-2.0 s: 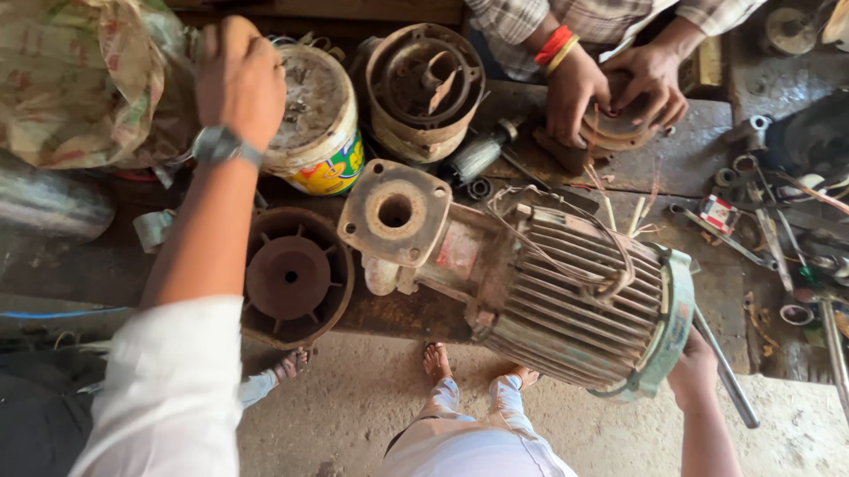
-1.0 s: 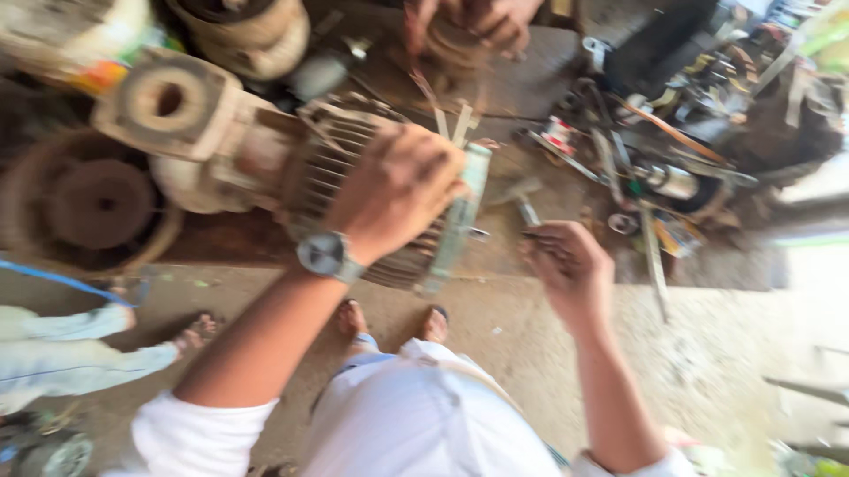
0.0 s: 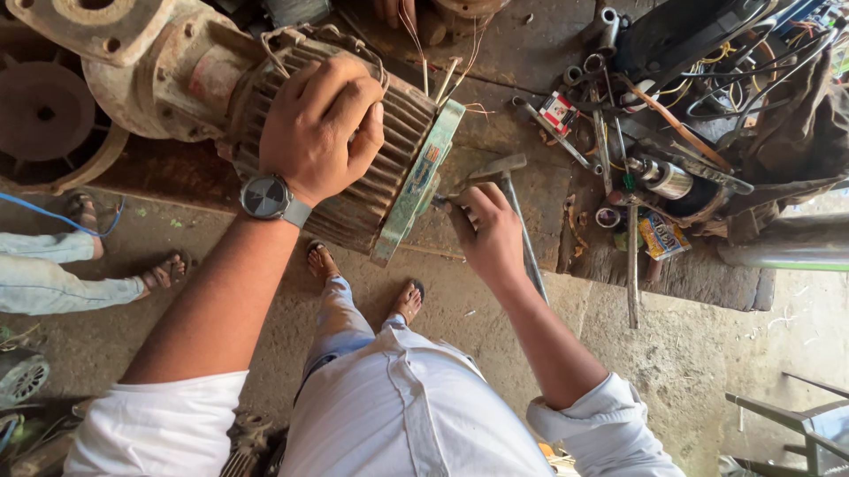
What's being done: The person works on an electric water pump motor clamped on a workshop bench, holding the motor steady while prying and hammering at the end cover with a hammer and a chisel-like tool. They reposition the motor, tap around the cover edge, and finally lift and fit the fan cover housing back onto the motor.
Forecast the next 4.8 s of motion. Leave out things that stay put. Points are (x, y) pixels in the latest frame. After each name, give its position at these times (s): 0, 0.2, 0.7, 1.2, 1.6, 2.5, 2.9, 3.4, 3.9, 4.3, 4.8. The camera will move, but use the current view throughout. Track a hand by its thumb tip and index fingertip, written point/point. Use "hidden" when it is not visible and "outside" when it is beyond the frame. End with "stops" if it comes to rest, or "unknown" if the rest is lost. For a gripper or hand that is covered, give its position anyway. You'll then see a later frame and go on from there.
metal-handled hammer: (517, 219) (517, 219) (517, 219) (517, 219) (512, 204) (500, 216) (503, 222) (512, 213) (512, 236) stops
rusty brown bladed cooling fan: (42, 114) (42, 114) (42, 114) (42, 114) (42, 114) (42, 114) (42, 114) (42, 114) (42, 114) (51, 107) outside
left hand: (376, 103)/(375, 93) (376, 104)/(374, 95) (378, 106)/(377, 95) (378, 107)/(376, 96) (377, 106)/(376, 97) (378, 106)/(375, 97) (377, 103)/(374, 95) (388, 145)/(381, 122) (116, 165)/(97, 151) (115, 133)/(96, 124) outside
right hand: (448, 207)/(456, 205) (461, 221)/(455, 202) (457, 207)/(464, 205) (468, 228)/(455, 201) (509, 218)/(522, 188) (515, 248)/(513, 202) (515, 248)/(518, 209) (529, 236)/(527, 206) (542, 231)/(554, 215) (510, 283)/(517, 276) (478, 269)/(481, 254)

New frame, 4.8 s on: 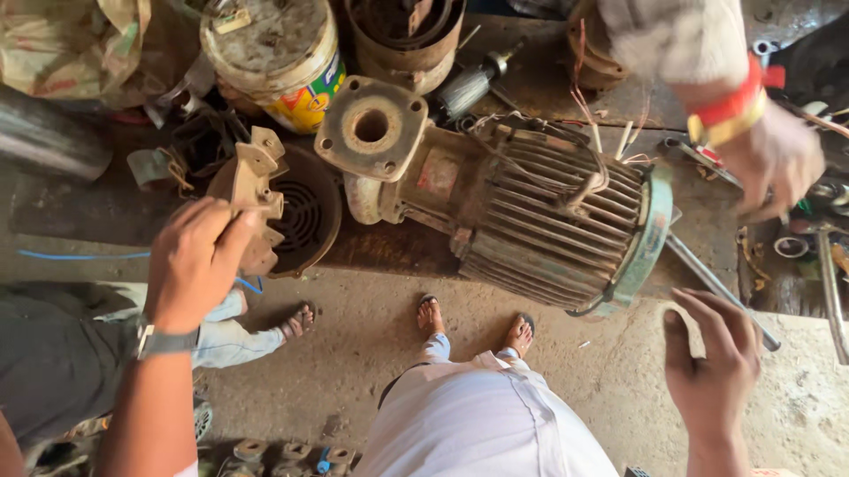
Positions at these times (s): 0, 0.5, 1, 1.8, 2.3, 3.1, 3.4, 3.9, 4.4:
rusty brown bladed cooling fan: (255, 199) (633, 232) (748, 274) (656, 262) (665, 269) (673, 274) (678, 275) (694, 279) (701, 285)
left hand: (250, 212)/(240, 216) (593, 329)/(576, 283) (752, 225)/(712, 208) (605, 166)/(589, 158) (609, 169)/(595, 158) (616, 168)/(599, 158) (621, 172)/(603, 156) (631, 177)/(607, 149) (631, 183)/(613, 144)
right hand: (673, 315)/(676, 300) (589, 309)/(633, 243) (722, 300)/(731, 292) (642, 285)/(637, 266) (649, 292)/(653, 274) (652, 296)/(658, 277) (651, 300)/(661, 281) (658, 296)/(673, 268) (656, 308)/(662, 281)

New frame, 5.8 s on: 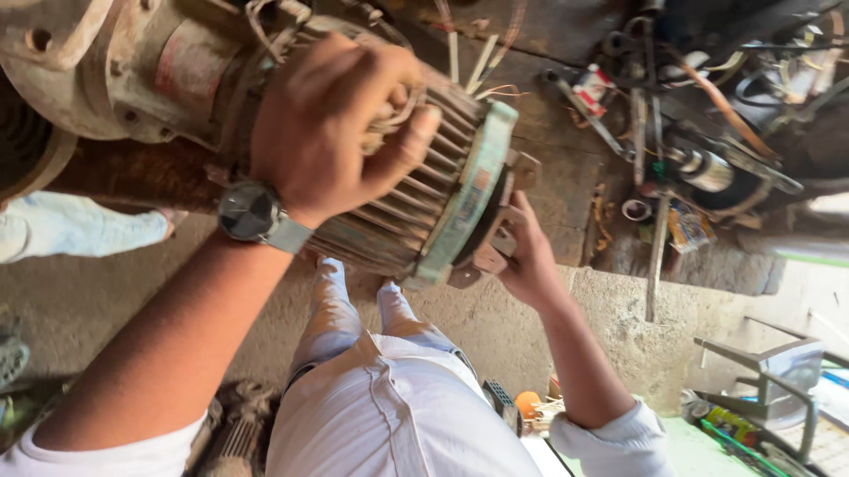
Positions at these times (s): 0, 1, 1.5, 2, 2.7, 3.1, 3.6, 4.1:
rusty brown bladed cooling fan: (499, 223) (495, 230) (510, 226) (506, 230) (483, 239) (484, 229) (493, 214) (501, 216)
left hand: (442, 108)/(419, 78) (478, 239)/(503, 203) (503, 237)/(522, 203) (515, 250)/(541, 197) (389, 232)/(405, 192) (424, 176)/(434, 110) (435, 195)/(434, 111) (438, 200)/(436, 122)
right hand: (477, 250)/(508, 185) (622, 258)/(643, 247) (574, 228)/(596, 206) (546, 229)/(564, 208) (566, 261)/(544, 212) (518, 175)/(503, 137) (526, 185)/(505, 148) (544, 189)/(506, 173)

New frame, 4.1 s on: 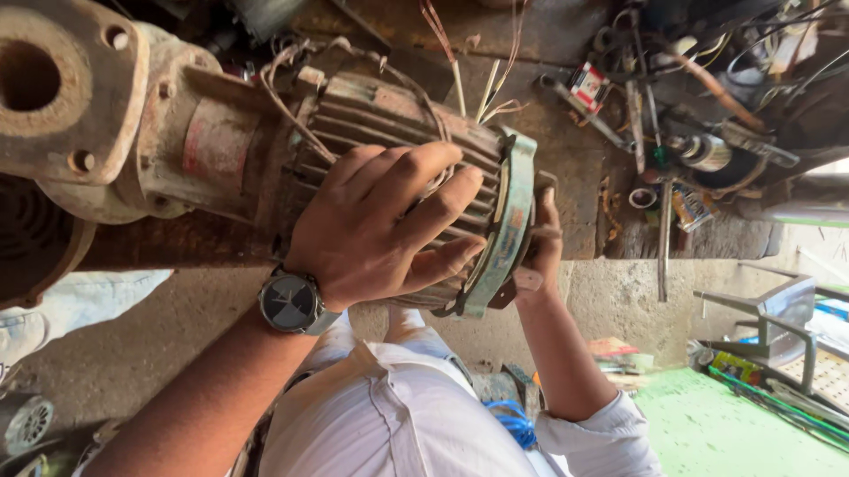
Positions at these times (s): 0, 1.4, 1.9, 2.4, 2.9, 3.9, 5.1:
left hand: (478, 242)/(469, 171) (484, 228)/(474, 166) (486, 226)/(474, 170) (482, 220)/(467, 169) (478, 214)/(468, 175) (469, 215)/(467, 171) (479, 223)/(463, 172)
right hand: (554, 192)/(515, 180) (542, 210)/(525, 180) (581, 205)/(546, 176) (586, 211)/(545, 173) (583, 210)/(528, 170) (575, 207)/(535, 188) (561, 206)/(521, 198)

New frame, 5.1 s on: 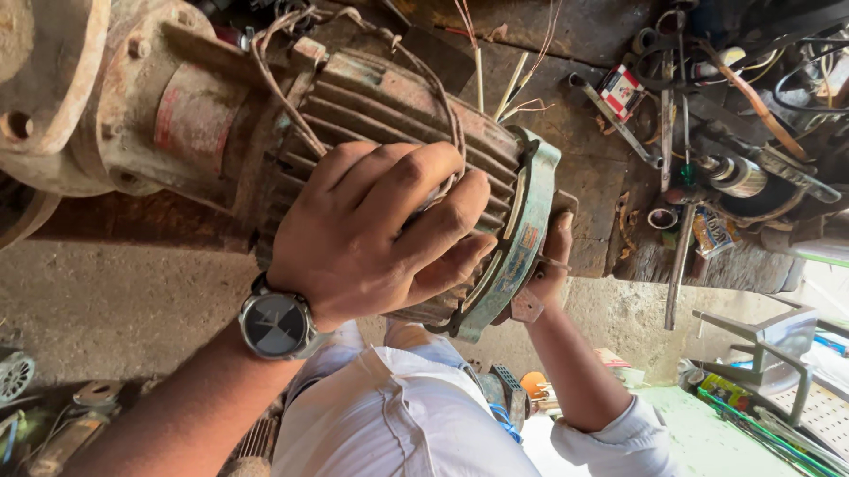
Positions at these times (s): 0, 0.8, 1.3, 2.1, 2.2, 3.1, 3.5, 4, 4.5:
rusty brown bladed cooling fan: (548, 258) (501, 232) (516, 235) (504, 233) (520, 252) (514, 248) (518, 256) stops
left hand: (484, 239)/(471, 180) (506, 278)/(516, 220) (526, 267)/(536, 239) (518, 268)/(518, 234) (517, 268)/(517, 234) (514, 264)/(517, 231) (520, 267)/(526, 234) (523, 268)/(536, 229) (525, 269)/(539, 228)
right hand: (573, 219)/(531, 206) (541, 182)/(494, 178) (532, 185)/(489, 162) (540, 179)/(488, 172) (551, 189)/(504, 173) (541, 208)/(526, 193) (544, 205)/(530, 193) (549, 202)/(537, 192) (550, 201)/(537, 193)

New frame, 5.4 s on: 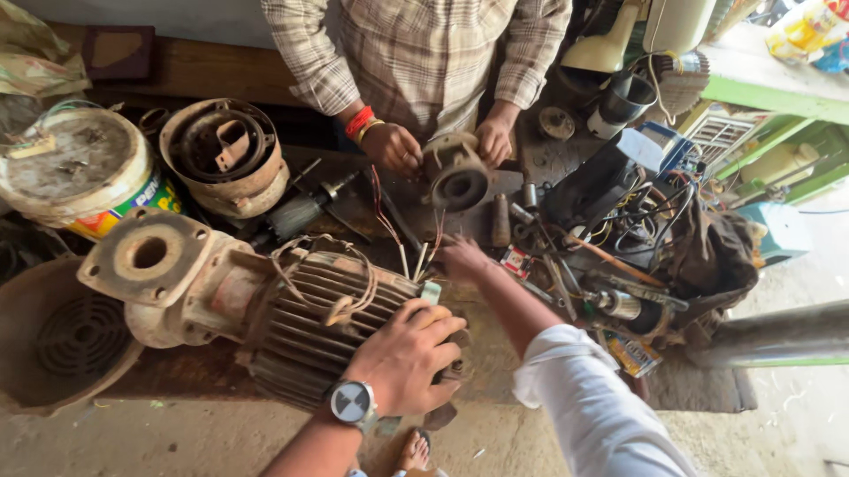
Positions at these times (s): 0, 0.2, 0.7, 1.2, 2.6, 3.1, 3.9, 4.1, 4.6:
metal-handled hammer: (394, 221) (394, 221) (472, 276) (474, 291) (530, 454) (511, 456) (500, 444) (575, 465) (575, 467)
left hand: (454, 389)/(449, 357) (451, 387)/(446, 359) (447, 380)/(443, 358) (462, 377)/(456, 351) (426, 368)/(434, 351) stops
right hand: (421, 268)/(416, 253) (422, 280)/(413, 258) (509, 311)/(480, 294) (501, 315)/(473, 307) (520, 451)/(518, 420) (501, 442)/(494, 415) (481, 435)/(464, 429) (553, 440)/(530, 431) (551, 439)/(537, 440)

